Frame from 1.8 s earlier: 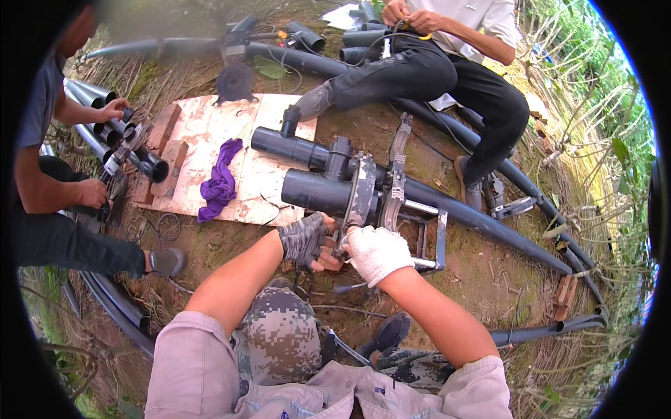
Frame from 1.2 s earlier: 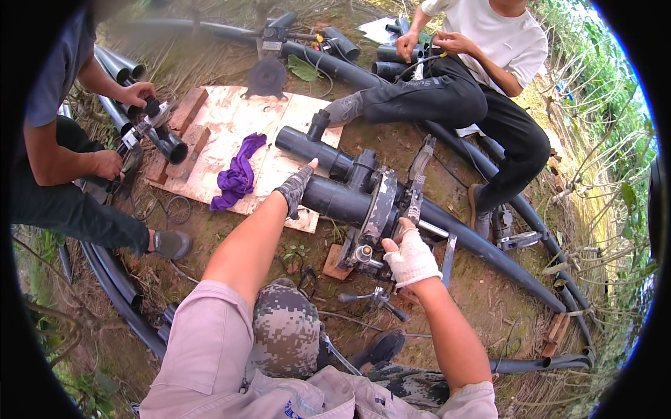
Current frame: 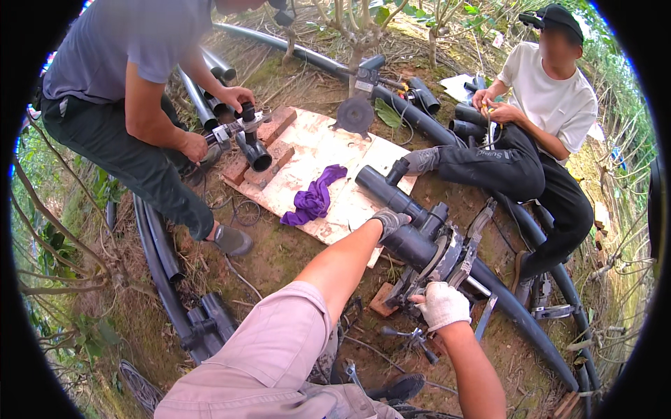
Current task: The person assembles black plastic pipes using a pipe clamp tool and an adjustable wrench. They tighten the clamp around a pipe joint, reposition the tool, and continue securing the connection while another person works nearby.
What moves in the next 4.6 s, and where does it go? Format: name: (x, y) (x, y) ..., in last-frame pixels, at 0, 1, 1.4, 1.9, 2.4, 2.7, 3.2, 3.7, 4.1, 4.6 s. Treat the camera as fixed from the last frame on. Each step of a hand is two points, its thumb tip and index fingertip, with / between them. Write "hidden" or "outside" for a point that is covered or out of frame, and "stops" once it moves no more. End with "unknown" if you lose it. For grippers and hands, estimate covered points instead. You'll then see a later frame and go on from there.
left hand: (411, 218)/(400, 225) (415, 220)/(403, 225) (414, 220)/(401, 225) (409, 218)/(397, 226) (412, 219)/(396, 223) (407, 217)/(394, 221) stops
right hand: (419, 301)/(431, 294) (418, 301)/(430, 291) (418, 299)/(428, 289) (416, 298)/(424, 290) (413, 297)/(424, 292) (410, 297)/(420, 290) (414, 296)/(421, 285) (410, 295)/(417, 285) (404, 293)/(416, 290) (404, 296)/(416, 292)

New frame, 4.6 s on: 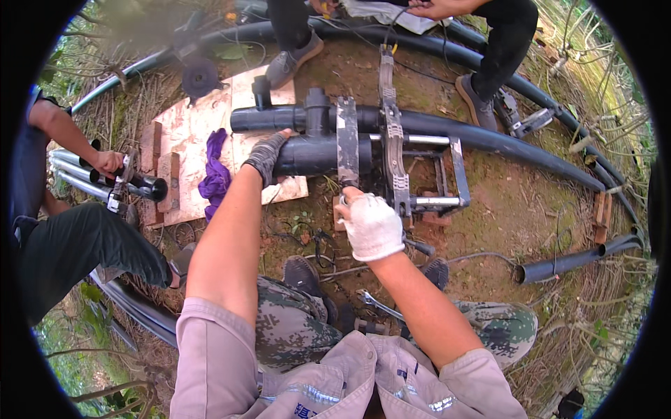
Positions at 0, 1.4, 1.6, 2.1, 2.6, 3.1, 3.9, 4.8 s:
silver adjustable wrench: (380, 306) (403, 212) (398, 211) (386, 198) (349, 252) (395, 208) (386, 220) (391, 227)
left hand: (288, 130)/(284, 143) (301, 125)/(285, 131) (298, 130)/(283, 135) (295, 128)/(293, 142) (290, 126)/(293, 136) (295, 128)/(298, 136) (286, 129)/(286, 139) (290, 128)/(292, 136)
right hand: (340, 213)/(348, 200) (399, 217)/(407, 219) (390, 226)/(401, 219) (382, 202)/(393, 208) (357, 223)/(347, 235) (377, 210)/(383, 218) (364, 211)/(368, 223) (369, 212)/(370, 219)

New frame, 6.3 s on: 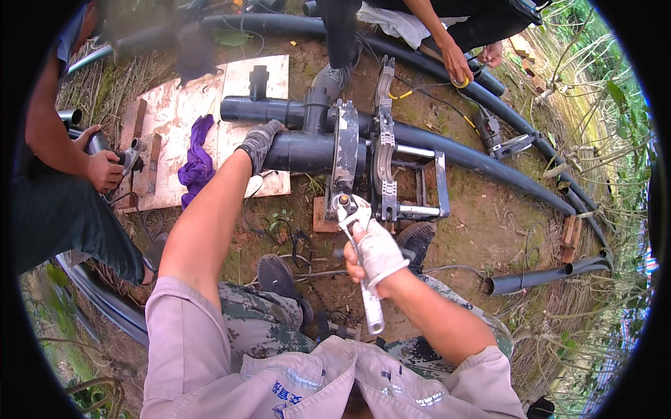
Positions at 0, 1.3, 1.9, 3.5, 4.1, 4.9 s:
silver adjustable wrench: (360, 257) (379, 243) (371, 244) (345, 305) stops
black plastic tee fitting: hidden hidden hidden (213, 339) (215, 209) (432, 163)
three-spoke clamp feed handle: (367, 246) (367, 246) (367, 246) (367, 246) (367, 246) (386, 244)
left hand: (283, 121)/(280, 133) (281, 122)/(284, 133) (280, 120)/(283, 135) (214, 352)/(200, 343) (171, 252)/(180, 226) (428, 253)/(454, 225)
right hand: (353, 224)/(350, 234) (360, 216)/(358, 227) (358, 228)/(352, 236) (370, 286)/(371, 269) (403, 217)/(407, 164) (469, 164)/(465, 157)

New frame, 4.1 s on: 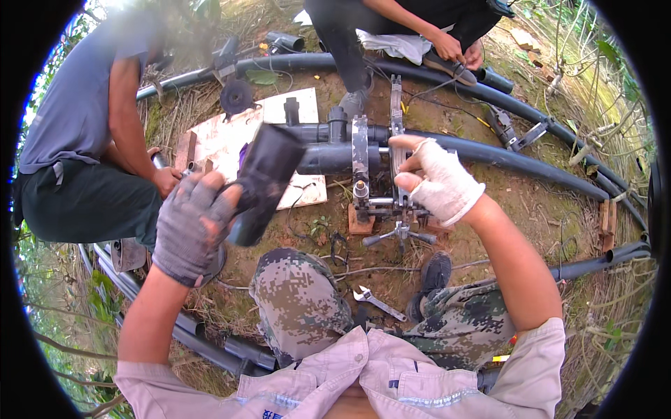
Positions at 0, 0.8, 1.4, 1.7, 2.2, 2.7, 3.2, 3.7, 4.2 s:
black plastic tee fitting: (262, 183) (437, 153) (428, 167) (427, 167) (424, 166) stops
three-spoke clamp feed handle: (402, 230) (411, 230) stops
left hand: (226, 218)/(237, 191) (440, 225)/(457, 195) (417, 253)/(423, 228) (426, 244)/(423, 219) (423, 246)/(422, 223) (422, 247)/(420, 224) (422, 246)/(420, 223) (426, 227)/(421, 215) (424, 238)/(419, 224)
right hand: (402, 184)/(399, 145) (475, 152)/(473, 148) (459, 177)/(464, 156) (458, 181)/(460, 160) (456, 176)/(462, 153) (455, 179)/(463, 150) (457, 172)/(453, 169) (457, 165)/(453, 166) (455, 163)/(453, 166)

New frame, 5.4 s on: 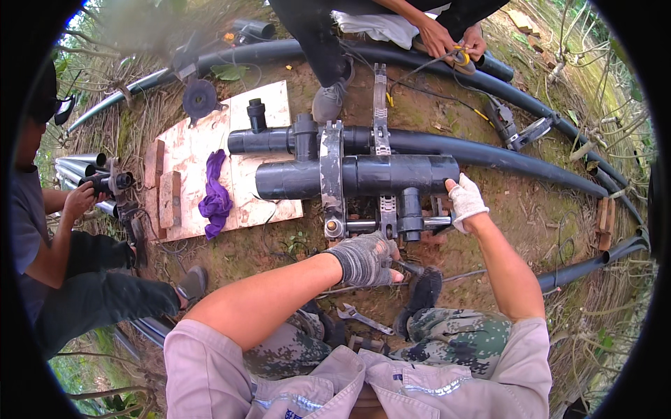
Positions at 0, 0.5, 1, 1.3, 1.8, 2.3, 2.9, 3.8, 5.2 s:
black plastic tee fitting: (407, 175) (404, 174) (403, 176) (402, 184) (399, 192) (399, 191) (396, 188) (396, 170) (411, 175)
hinged metal clamp jaw: (380, 95) (380, 95) (380, 95) (379, 102) (372, 105) (363, 115) (381, 88) (370, 164) (375, 171)
left hand: (399, 281)/(391, 260) (399, 284)/(390, 262) (401, 134)/(386, 128) (395, 100)/(377, 97) (382, 93)/(370, 88) (372, 74)/(368, 72) (406, 79)/(385, 55) (384, 207)/(373, 211) (390, 218)/(374, 201)
right hand: (446, 180)/(443, 178) (442, 179)/(441, 177) (441, 181)/(442, 181) (444, 189)/(444, 189) (441, 199)/(449, 204) (439, 203)/(448, 203) (441, 194)/(445, 196) (436, 177)/(435, 171) (450, 180)/(449, 180)

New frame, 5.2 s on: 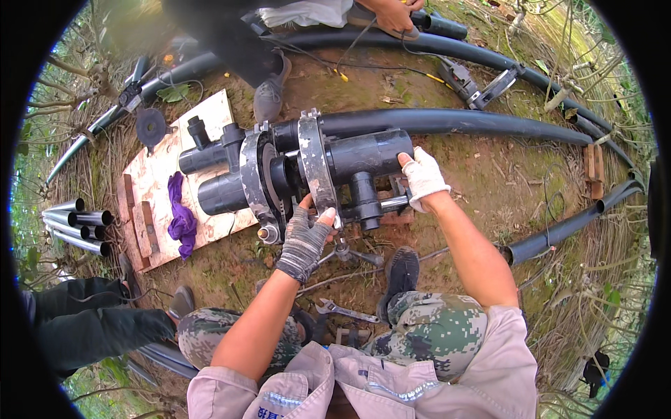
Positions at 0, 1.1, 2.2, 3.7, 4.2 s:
hinged metal clamp jaw: (316, 162) (316, 162) (325, 155) stops
clamp nut on swing bolt: hidden hidden (338, 235) (339, 218) (334, 213)
left hand: (332, 210)/(317, 194) (333, 207)/(338, 210) (338, 204)/(345, 209) (330, 193)/(353, 197) (322, 195)/(335, 204)
right hand: (399, 155)/(400, 155) (392, 156)/(395, 155) (337, 254)/(339, 235) (345, 231)/(331, 217) (327, 221)/(344, 205)

